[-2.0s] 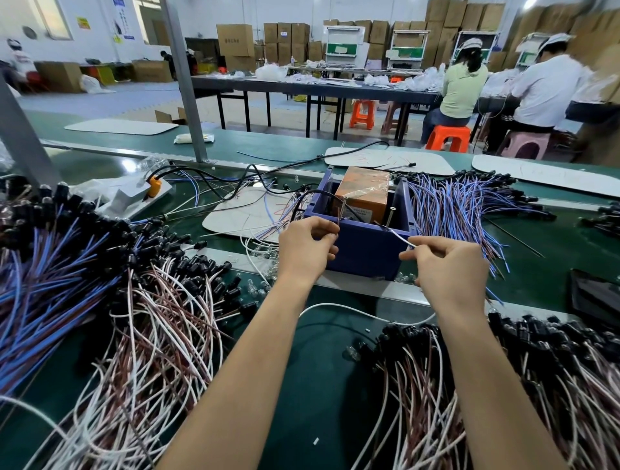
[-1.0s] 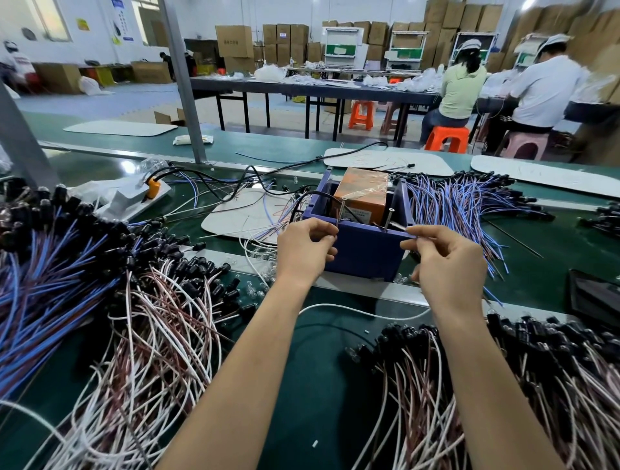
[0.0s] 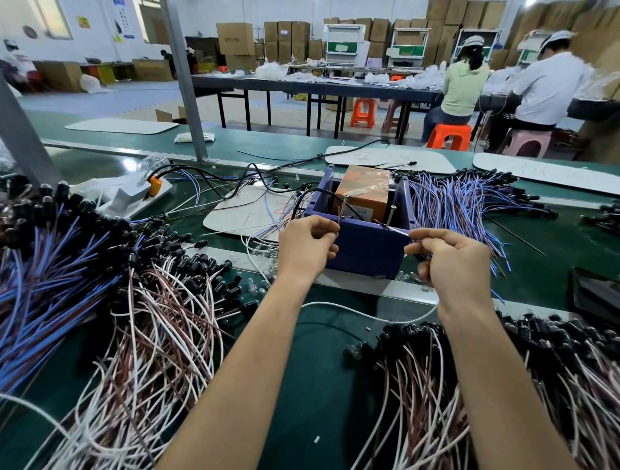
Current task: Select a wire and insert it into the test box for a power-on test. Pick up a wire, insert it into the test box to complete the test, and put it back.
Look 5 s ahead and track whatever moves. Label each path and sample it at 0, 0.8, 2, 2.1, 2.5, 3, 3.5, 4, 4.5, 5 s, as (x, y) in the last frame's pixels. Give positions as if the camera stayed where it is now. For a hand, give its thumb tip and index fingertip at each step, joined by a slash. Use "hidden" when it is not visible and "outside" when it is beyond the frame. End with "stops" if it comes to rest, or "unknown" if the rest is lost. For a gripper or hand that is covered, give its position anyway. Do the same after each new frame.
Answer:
white and brown wire with black bulb socket: (339, 306) (338, 304) (340, 304) (340, 304) (339, 304) (338, 304) (431, 239) (377, 414) hidden hidden
left hand: (329, 234)/(340, 230) (328, 234)/(339, 231) (331, 232)/(339, 224) (331, 232)/(339, 225) (329, 232)/(338, 225) (329, 231)/(338, 224) (345, 147)/(382, 138) (346, 415)/(364, 378) (357, 435)/(377, 405) (178, 273)/(176, 246)
right hand: (426, 244)/(409, 238) (426, 237)/(410, 232) (423, 241)/(407, 235) (423, 243)/(408, 237) (424, 240)/(409, 234) (424, 241)/(408, 235) (520, 154)/(503, 133) (359, 382)/(377, 426) (356, 374)/(344, 366) (339, 371)/(332, 376)

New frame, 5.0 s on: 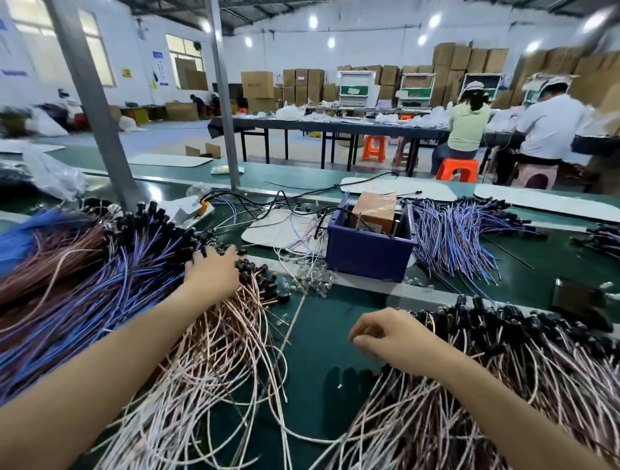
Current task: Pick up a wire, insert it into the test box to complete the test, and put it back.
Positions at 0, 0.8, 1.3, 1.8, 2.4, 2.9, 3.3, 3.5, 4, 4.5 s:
white and brown wire with black bulb socket: hidden (324, 221) (407, 271) (416, 288) (432, 286) (391, 314) (385, 300) (376, 319) (366, 327) (365, 330)
left hand: (231, 268)/(228, 249) (332, 199)/(346, 149) (396, 327)/(434, 331) (408, 215)/(417, 213) (431, 262)/(444, 269) (384, 224)/(397, 222) (359, 218)/(356, 213) (354, 232)/(357, 228) (349, 242)/(359, 240) (349, 241)/(359, 241)
right hand: (355, 336)/(350, 341) (343, 240)/(300, 265) (421, 215)/(420, 213) (409, 218)/(399, 229) (471, 204)/(456, 204) (462, 214)/(456, 215) (453, 219)/(446, 206) (432, 241)/(432, 234) (422, 249)/(418, 246) (418, 254)/(410, 251)

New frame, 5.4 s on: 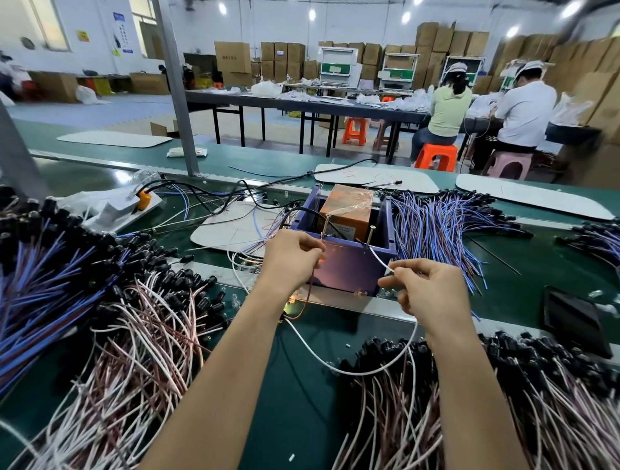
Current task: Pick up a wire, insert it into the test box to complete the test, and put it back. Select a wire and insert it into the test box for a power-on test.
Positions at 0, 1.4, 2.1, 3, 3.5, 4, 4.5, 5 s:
white and brown wire with black bulb socket: hidden hidden hidden hidden (294, 312) (261, 334) (352, 343) (370, 371)
white and brown wire with black bulb socket: hidden hidden hidden hidden hidden (227, 373) (289, 374) (289, 374)
left hand: (315, 250)/(325, 250) (346, 311)/(357, 311) (325, 301)/(319, 289) (311, 406)/(329, 415) (288, 332)/(275, 260) (300, 239)/(301, 227) (357, 434)/(370, 452) (336, 425)/(321, 419)
right hand: (399, 275)/(388, 269) (395, 242)/(360, 268) (369, 320)/(369, 335) (265, 307)/(264, 317) (302, 291)/(295, 281) (304, 259)/(279, 295) (329, 242)/(322, 238) (417, 217)/(412, 201)

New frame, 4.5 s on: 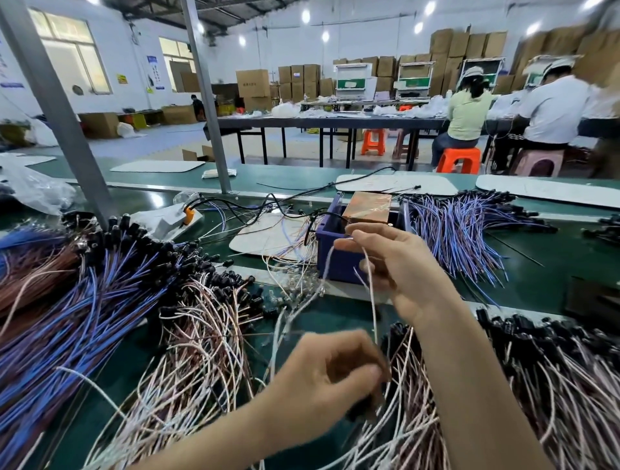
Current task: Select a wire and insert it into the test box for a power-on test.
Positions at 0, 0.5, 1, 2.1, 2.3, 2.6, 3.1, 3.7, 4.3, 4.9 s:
white and brown wire with black bulb socket: (373, 310) (390, 339) (383, 346) (370, 331) (365, 333) (377, 323) (371, 335) (345, 391) (347, 362) (355, 331)
left hand: (380, 375)/(390, 386) (364, 386)/(351, 381) (378, 323)/(368, 327) (380, 236)/(393, 237) (399, 252)/(410, 250) (393, 259)/(405, 256) (360, 233)/(368, 231) (347, 249)/(352, 262) (343, 246)/(349, 258) (344, 246)/(336, 245)
right hand: (351, 234)/(344, 231) (423, 210)/(418, 197) (412, 226)/(403, 207) (412, 261)/(395, 260) (397, 239)/(385, 245) (399, 240)/(392, 241) (390, 283)/(371, 284) (316, 329)/(315, 331) (337, 276)/(341, 269) (379, 249)/(373, 246)

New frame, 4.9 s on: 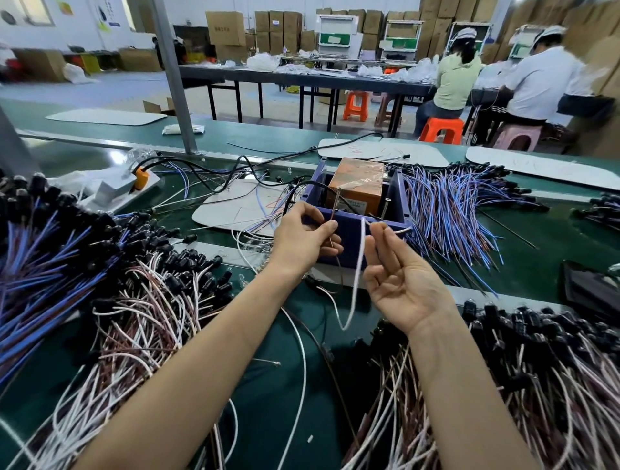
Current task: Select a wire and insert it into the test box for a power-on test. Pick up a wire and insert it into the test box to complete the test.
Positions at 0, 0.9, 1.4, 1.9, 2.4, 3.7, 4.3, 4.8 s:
white and brown wire with black bulb socket: (343, 328) (357, 322) (351, 315) (352, 316) (351, 322) hidden hidden hidden
white and brown wire with black bulb socket: (304, 363) (304, 363) (304, 363) (304, 363) (304, 363) (304, 363) (306, 371) (315, 351)
left hand: (332, 223)/(322, 222) (334, 225)/(331, 226) (333, 226)/(330, 226) (334, 226)/(333, 223) (342, 225)/(339, 225) (388, 433)/(393, 382) (297, 322)/(327, 291) (285, 262)/(291, 257)
right hand: (378, 231)/(370, 226) (370, 231)/(366, 237) (369, 230)/(368, 234) (375, 232)/(371, 233) (377, 232)/(374, 236) (362, 344)/(349, 332) (362, 353)/(355, 321) (372, 361)/(361, 369)

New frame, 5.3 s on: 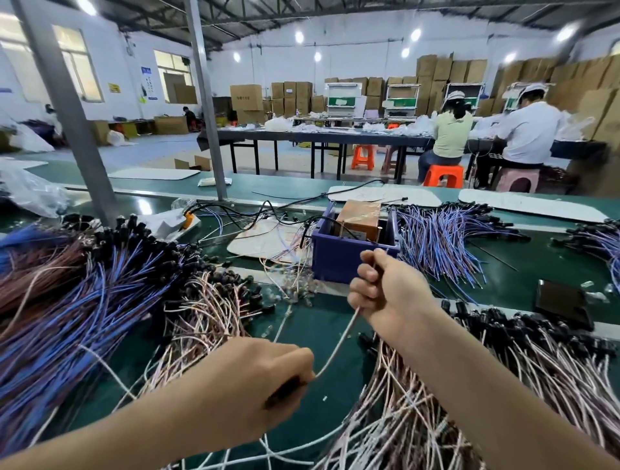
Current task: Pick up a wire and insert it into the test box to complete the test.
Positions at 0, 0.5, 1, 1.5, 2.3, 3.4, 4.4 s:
white and brown wire with black bulb socket: (339, 344) (355, 352) (335, 281) (372, 234) (365, 253) (348, 264) (348, 263)
left hand: (300, 396)/(301, 393) (374, 309)/(364, 298) (371, 224)/(368, 228) (364, 237)/(367, 240) (355, 240)/(363, 262) (333, 248)/(340, 249) (336, 248)/(343, 250)
right hand: (375, 250)/(363, 256) (390, 239)/(371, 245) (459, 192)/(456, 182) (432, 224)/(424, 220) (458, 244)/(453, 231) (393, 258)/(381, 262) (393, 257)/(383, 261)

